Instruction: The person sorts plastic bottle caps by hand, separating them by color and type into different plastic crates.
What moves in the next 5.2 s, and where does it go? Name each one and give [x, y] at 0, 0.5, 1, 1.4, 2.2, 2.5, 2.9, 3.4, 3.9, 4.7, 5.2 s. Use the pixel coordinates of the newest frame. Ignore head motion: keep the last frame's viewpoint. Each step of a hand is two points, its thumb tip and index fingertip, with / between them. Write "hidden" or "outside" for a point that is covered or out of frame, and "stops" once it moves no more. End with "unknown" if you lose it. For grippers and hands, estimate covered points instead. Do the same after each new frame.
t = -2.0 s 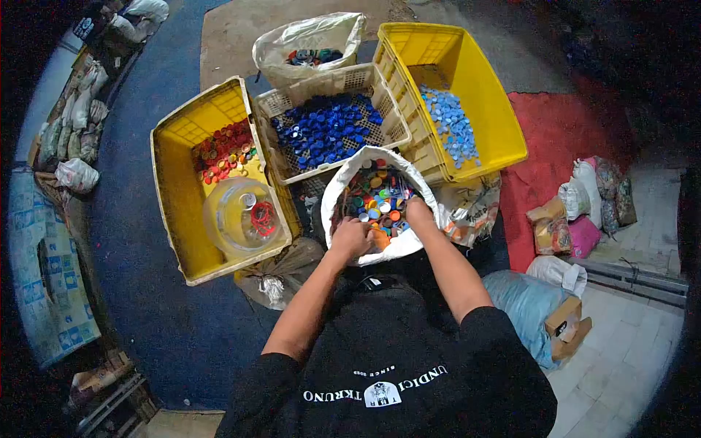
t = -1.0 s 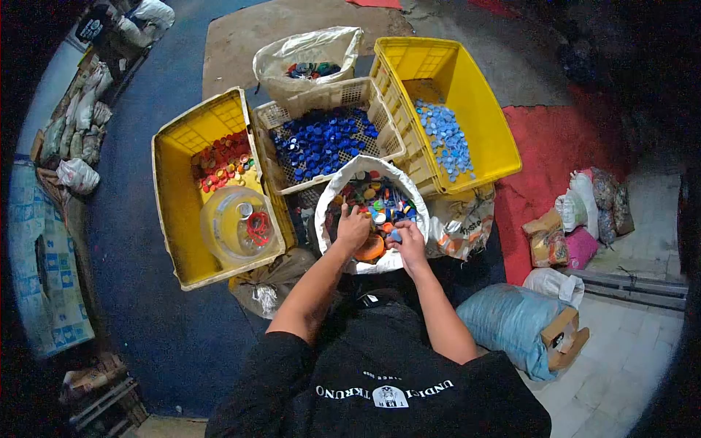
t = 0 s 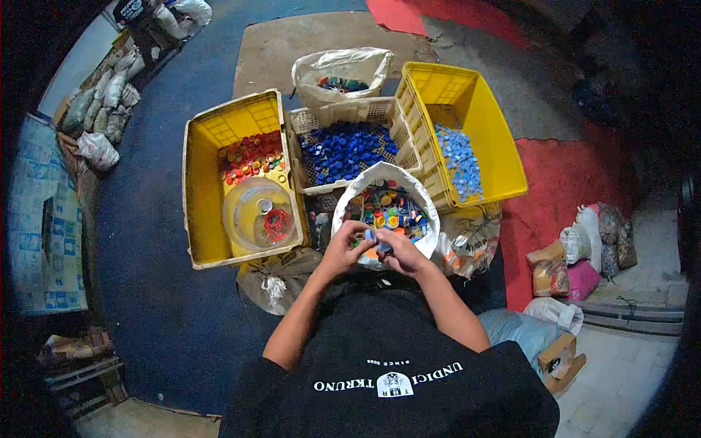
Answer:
light blue bottle caps: [376, 240] [372, 251] [360, 245] [364, 246] [378, 232] [388, 243] hidden hidden hidden hidden [383, 214]
left hand: [373, 244]/[369, 228] [373, 259]/[373, 242] [365, 252]/[359, 237] [369, 252]/[362, 240] [386, 238]/[374, 226] [391, 249]/[380, 237] [388, 251]/[386, 241] [384, 255]/[381, 245] [383, 254]/[380, 244] [387, 246]/[383, 242] [384, 212]/[384, 208]
right hand: [380, 236]/[373, 237] [377, 236]/[368, 230] [390, 222]/[392, 216] [391, 233]/[396, 229] [394, 229]/[396, 227] [388, 248]/[389, 233] [407, 257]/[400, 254] [403, 245]/[400, 241] [391, 230]/[388, 218] [390, 223]/[391, 219] [408, 219]/[404, 221]

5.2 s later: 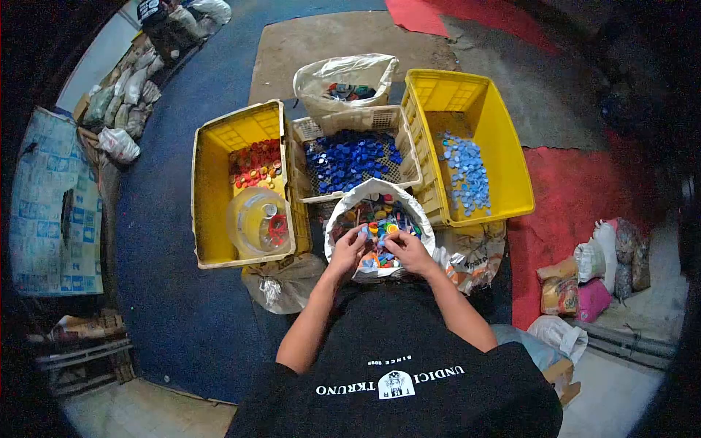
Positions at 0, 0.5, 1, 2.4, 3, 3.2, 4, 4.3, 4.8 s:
light blue bottle caps: [365, 233] [381, 237] [403, 253] hidden hidden hidden hidden hidden hidden
dark blue bottle cap: hidden hidden hidden hidden [402, 242] [427, 254] [433, 263] [435, 265] hidden
dark blue bottle cap: hidden hidden hidden hidden hidden hidden [405, 234] [409, 236] [378, 264]
left hand: [364, 233]/[367, 226] [381, 239]/[382, 231] [399, 252]/[399, 246] [407, 280]/[398, 270] [396, 249]/[394, 245] [393, 245]/[389, 243] [407, 241]/[404, 231] [411, 242]/[409, 230] [385, 272]/[374, 257]
right hand: [387, 241]/[385, 242] [399, 248]/[401, 223] [405, 261]/[406, 247] [410, 235]/[409, 233] [407, 249]/[404, 239] [425, 260]/[426, 249] [437, 255]/[432, 250] [439, 257]/[435, 252] [402, 229]/[398, 228]

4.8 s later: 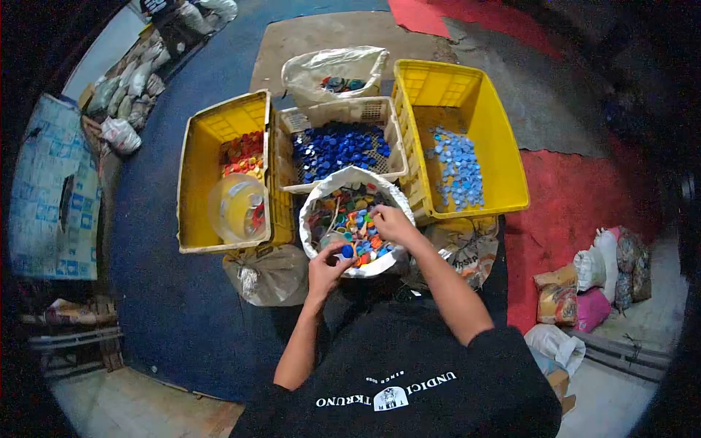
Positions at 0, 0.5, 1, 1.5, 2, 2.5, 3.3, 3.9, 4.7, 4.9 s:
dark blue bottle cap: [347, 251] [348, 272] [352, 266] [352, 264] [357, 252] [371, 232] hidden hidden hidden hidden
clear and orange plastic container: [332, 243] [332, 243] [332, 243] [332, 243] [332, 243] [332, 243] [332, 243] [343, 233] [378, 208] [378, 208]
left hand: [354, 259]/[344, 244] [353, 282]/[344, 266] [357, 276]/[349, 259] [357, 272]/[350, 260] [361, 262]/[354, 248] [376, 238]/[370, 229] [368, 259]/[358, 249] [351, 299]/[356, 292] [367, 291]/[360, 286] [352, 264]/[345, 265]
right hand: [377, 216]/[373, 216] [392, 215]/[394, 213] [399, 235]/[399, 230] [391, 231]/[392, 231] [380, 236]/[379, 225] [387, 226]/[379, 223] [388, 215]/[384, 214] [341, 256]/[336, 235] [365, 253]/[359, 244] [375, 246]/[369, 235]

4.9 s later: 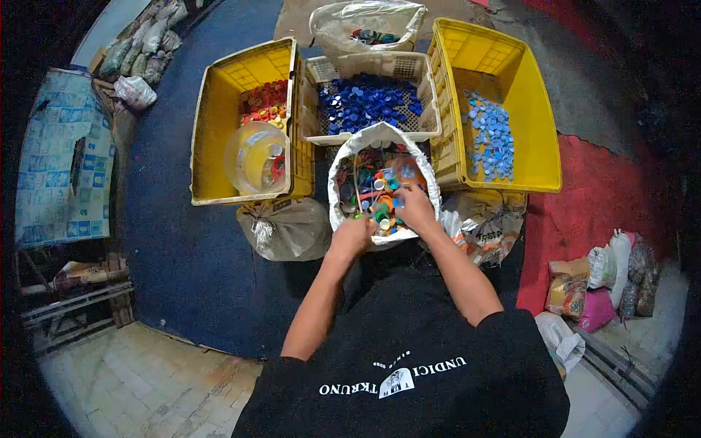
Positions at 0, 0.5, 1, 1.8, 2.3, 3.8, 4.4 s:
dark green bottle caps: hidden hidden [362, 212] [365, 206] [351, 209] [318, 221] [340, 221]
left hand: [376, 225]/[369, 225] [377, 212]/[373, 212] [362, 215]/[357, 206] [359, 186]/[369, 195] [344, 188]/[355, 193] [304, 206]/[317, 207] [322, 207]/[344, 204]
right hand: [402, 208]/[396, 196] [400, 190]/[401, 173] [384, 212]/[385, 205] [388, 205]/[396, 191] [394, 195]/[388, 181] [355, 204]/[360, 196] [363, 201]/[364, 188]

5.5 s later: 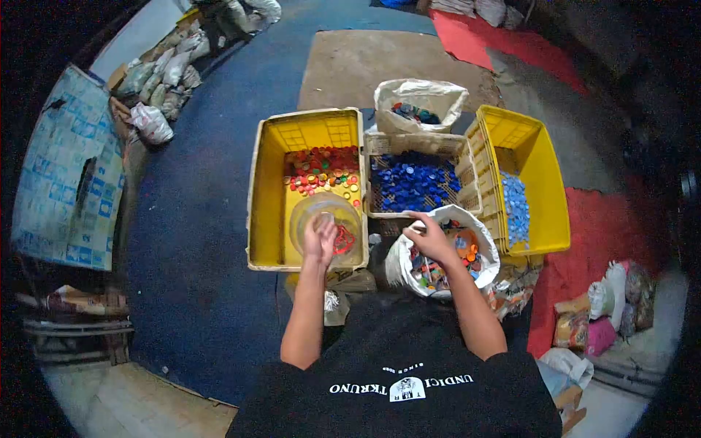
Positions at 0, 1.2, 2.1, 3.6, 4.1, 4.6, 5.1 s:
teal and green bottle caps: hidden [475, 267] [486, 269] [482, 280] [488, 271] [477, 269] [440, 262]
lime green bottle cap: hidden hidden hidden hidden hidden [464, 258] [427, 264]
left hand: [311, 215]/[320, 213] [424, 252]/[422, 248] [430, 256]/[432, 254] [414, 247]/[412, 242] [419, 250]/[419, 246] [464, 256]/[462, 251] [413, 252]/[424, 256]
right hand: [405, 232]/[410, 214] [476, 274]/[474, 272] [488, 275]/[485, 273] [490, 275]/[482, 272] [496, 265]/[490, 263] [486, 260]/[475, 259] [443, 248]/[432, 254]

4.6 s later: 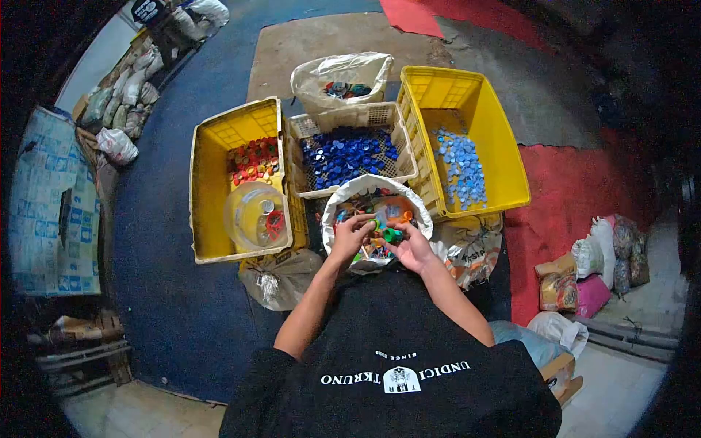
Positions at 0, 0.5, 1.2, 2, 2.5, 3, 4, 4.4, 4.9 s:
teal and green bottle caps: [392, 235] [349, 233] hidden hidden hidden hidden hidden hidden hidden
lime green bottle cap: [375, 224] [334, 236] hidden hidden hidden hidden hidden hidden hidden
lime green bottle cap: [358, 257] [358, 257] [358, 257] [358, 257] [365, 252] [372, 246] [344, 248] [353, 246] [369, 236]
red bottle cap: hidden hidden hidden hidden hidden hidden hidden [389, 236] [378, 226]
left hand: [373, 223]/[374, 218] [316, 225]/[332, 228] [309, 243]/[314, 238] [359, 294]/[363, 285] [356, 297]/[366, 289] [359, 283]/[358, 276] [345, 249]/[345, 245] [349, 244]/[351, 238] [358, 227]/[370, 227]
right hand: [400, 224]/[389, 224] [349, 217]/[341, 224] [389, 221]/[388, 217] [363, 262]/[361, 251] [361, 261]/[360, 258] [369, 252]/[369, 237] [394, 252]/[392, 251] [394, 234]/[395, 233] [385, 230]/[383, 224]

